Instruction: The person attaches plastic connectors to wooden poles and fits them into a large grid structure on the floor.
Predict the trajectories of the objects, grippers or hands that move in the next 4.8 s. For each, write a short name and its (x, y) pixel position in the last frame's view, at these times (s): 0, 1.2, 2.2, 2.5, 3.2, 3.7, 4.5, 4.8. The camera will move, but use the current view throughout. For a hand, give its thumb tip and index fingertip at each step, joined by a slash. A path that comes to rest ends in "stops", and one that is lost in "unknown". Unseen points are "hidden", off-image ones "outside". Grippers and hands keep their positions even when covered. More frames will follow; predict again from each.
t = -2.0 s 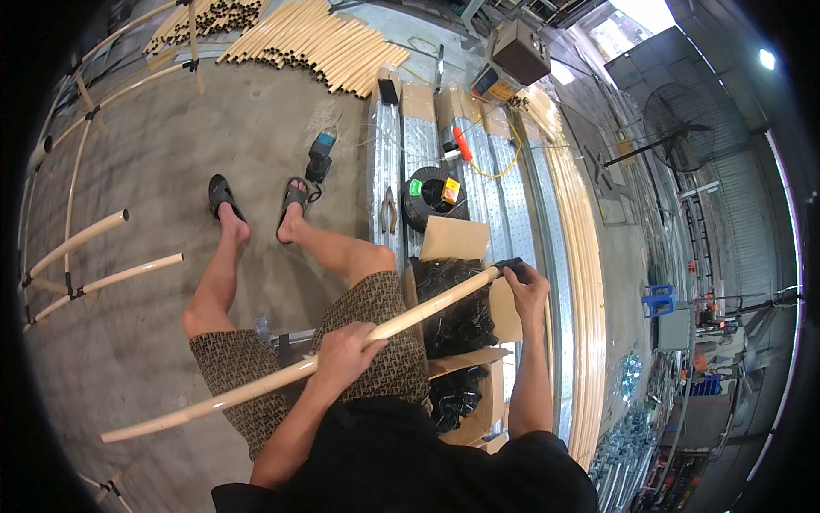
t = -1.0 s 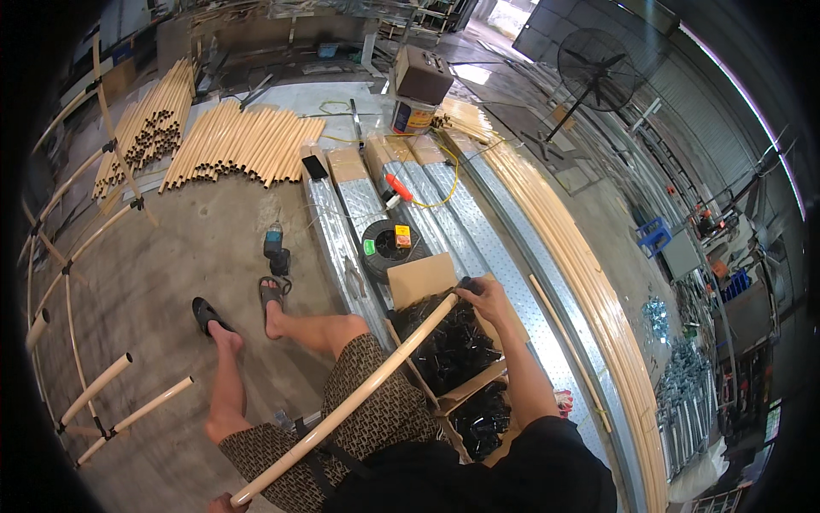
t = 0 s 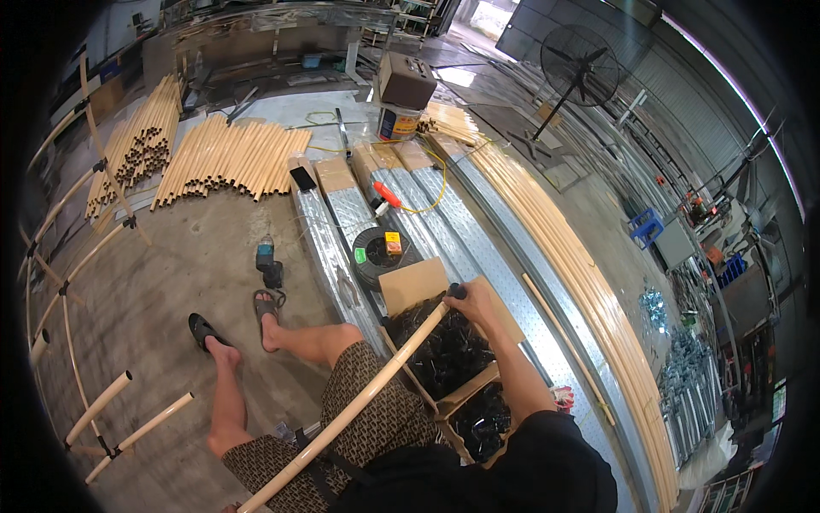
long beige pole: (359, 403) (314, 411) (297, 435) (295, 429) (318, 402) (325, 400) (329, 396) (332, 395)
black plastic connector: (456, 292) (367, 336) (347, 369) (371, 326) (365, 335) (343, 375) (328, 409) (327, 414)
left hand: (245, 508)/(238, 505) (284, 456)/(279, 462) (303, 446)/(286, 452) (276, 479)/(263, 480) (282, 478)/(273, 478) (304, 475)/(294, 476) (314, 475)/(303, 477) (305, 469)/(293, 472)
right hand: (445, 300)/(456, 293) (360, 346)/(367, 334) (335, 378)/(343, 370) (360, 334)/(366, 328) (357, 344)/(365, 333) (337, 384)/(341, 371) (324, 414)/(329, 403) (325, 421)/(328, 409)

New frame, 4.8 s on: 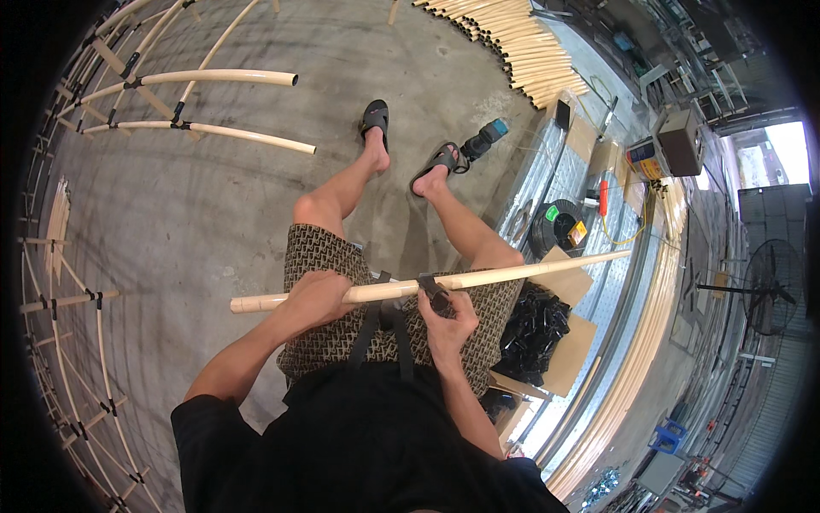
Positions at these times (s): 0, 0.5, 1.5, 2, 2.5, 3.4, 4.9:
long beige pole: (451, 282) (452, 281) (460, 280) (463, 279) stops
black plastic connector: (433, 291) (426, 292) (426, 291) (425, 292) (425, 290) (424, 276) (426, 258)
left hand: (355, 306)/(340, 296) (373, 304)/(363, 287) (402, 300)/(405, 280) (397, 301)/(402, 280) (404, 300)/(404, 280) (408, 297)/(402, 284) (433, 265)/(428, 255)
right hand: (424, 295)/(439, 289) (420, 296)/(435, 287) (419, 293)/(437, 290) (415, 295)/(435, 292) (415, 301)/(435, 278) (426, 288)/(421, 265) (429, 280)/(436, 279)

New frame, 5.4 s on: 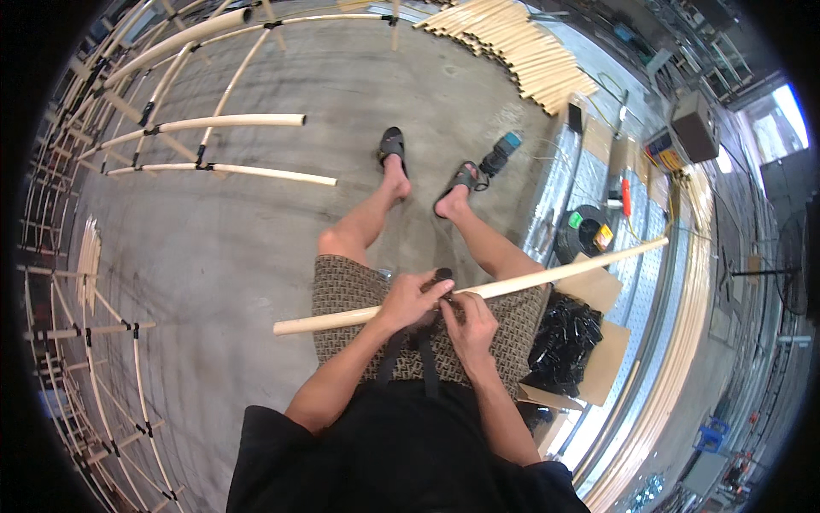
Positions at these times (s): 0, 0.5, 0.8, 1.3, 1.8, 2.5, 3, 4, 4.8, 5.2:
long beige pole: (484, 291) (485, 291) (485, 291) (483, 292) (483, 292) (485, 292) (486, 291) (487, 289) (508, 280) (497, 272)
black plastic connector: (443, 278) (443, 279) (443, 279) (441, 279) (441, 278) (444, 278) (446, 278) (434, 274) (431, 275) (416, 277)
left hand: (450, 282)/(444, 282) (449, 284)/(441, 284) (450, 283)/(442, 286) (449, 285)/(444, 278) (449, 284)/(443, 277) (451, 283)/(444, 280) (452, 282)/(447, 278) (441, 278)/(431, 279) (428, 276)/(426, 280) (423, 294)/(419, 266)
right hand: (448, 302)/(455, 296) (447, 302)/(455, 298) (447, 301)/(455, 295) (447, 302)/(454, 296) (446, 302)/(454, 295) (450, 300)/(456, 294) (452, 299)/(457, 295) (438, 296)/(443, 293) (433, 296)/(439, 296) (591, 399)/(585, 395)

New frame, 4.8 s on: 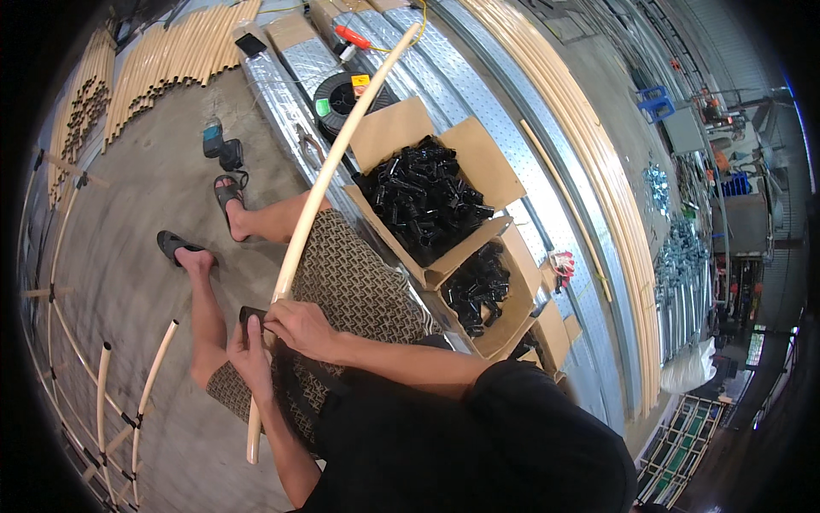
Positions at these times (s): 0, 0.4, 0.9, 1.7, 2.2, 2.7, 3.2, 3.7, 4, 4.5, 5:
long beige pole: (300, 237) (293, 239) (295, 237) (293, 227) (294, 225) (283, 242) (290, 237) (290, 239) (287, 242) (293, 240) (292, 248)
black plastic connector: (252, 317) (256, 320) (261, 314) (264, 311) (266, 309) (262, 316) (274, 317) (276, 320) (273, 323) (270, 320) (255, 325)
black plastic connector: hidden hidden hidden hidden hidden hidden hidden hidden hidden (545, 286) (421, 244)
left hand: (252, 319)/(258, 321) (270, 330)/(246, 316) (271, 329)/(244, 315) (261, 328)/(242, 311) (259, 325)/(242, 312) (259, 327)/(246, 320) (267, 324)/(256, 318) (269, 325)/(256, 318) (268, 327)/(255, 320) (269, 326)/(258, 320) (276, 330)/(262, 325)
right hand: (270, 326)/(274, 320) (495, 212)/(488, 214) (471, 297)/(474, 300) (519, 290)/(519, 290) (495, 336)/(501, 326) (483, 352)/(484, 338) (504, 340)/(517, 332) (504, 336)/(511, 332) (511, 343)/(522, 333) (539, 297)/(548, 276) (421, 254)/(418, 229)

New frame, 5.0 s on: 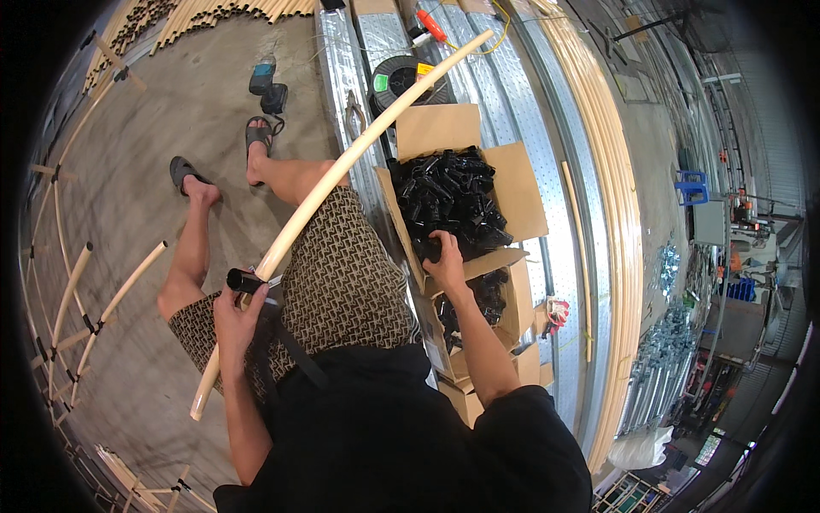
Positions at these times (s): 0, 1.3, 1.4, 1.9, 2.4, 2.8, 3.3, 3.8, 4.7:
long beige pole: (305, 212) (272, 272) stops
black plastic connector: (245, 281) (180, 335) (177, 336) (183, 320) (170, 344) stops
black plastic connector: (432, 249) (375, 204) (320, 210) (248, 233) (249, 232) (255, 226) (256, 210) (242, 217) (245, 222)
left hand: (263, 289)/(250, 278) (210, 336)/(201, 321) (207, 336)/(197, 322) (223, 296)/(225, 290) (249, 253)/(251, 245) (249, 242)/(255, 241) (249, 228)/(258, 233) (242, 232)/(251, 232) (234, 240)/(233, 226)
right hand: (428, 259)/(434, 234) (344, 216)/(346, 208) (299, 224)/(302, 217) (234, 252)/(244, 232) (244, 240)/(258, 243) (248, 237)/(260, 230) (247, 223)/(254, 214) (246, 214)/(249, 206) (253, 223)/(253, 231)

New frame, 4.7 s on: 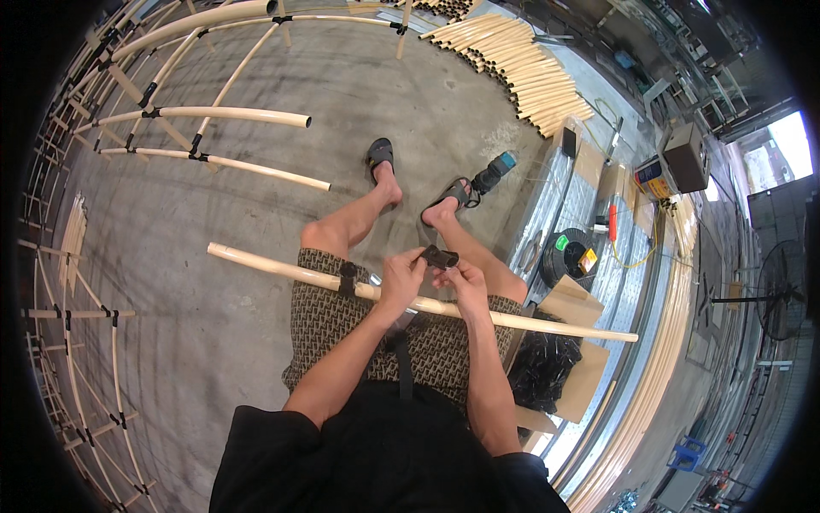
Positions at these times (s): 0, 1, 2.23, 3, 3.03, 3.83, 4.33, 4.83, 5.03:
left hand: (419, 259)/(425, 249) (433, 247)/(432, 255) (425, 245)/(425, 255) (425, 243)/(424, 264) (425, 243)/(424, 264) (428, 260)/(432, 268) (423, 256)/(429, 260) stops
right hand: (446, 265)/(439, 269) (450, 259)/(447, 263) (443, 264)/(441, 266) (426, 271)/(433, 262) (425, 271)/(433, 262) (444, 286)/(435, 264) (433, 267)/(443, 251) (438, 268)/(449, 261) (435, 274)/(447, 262)

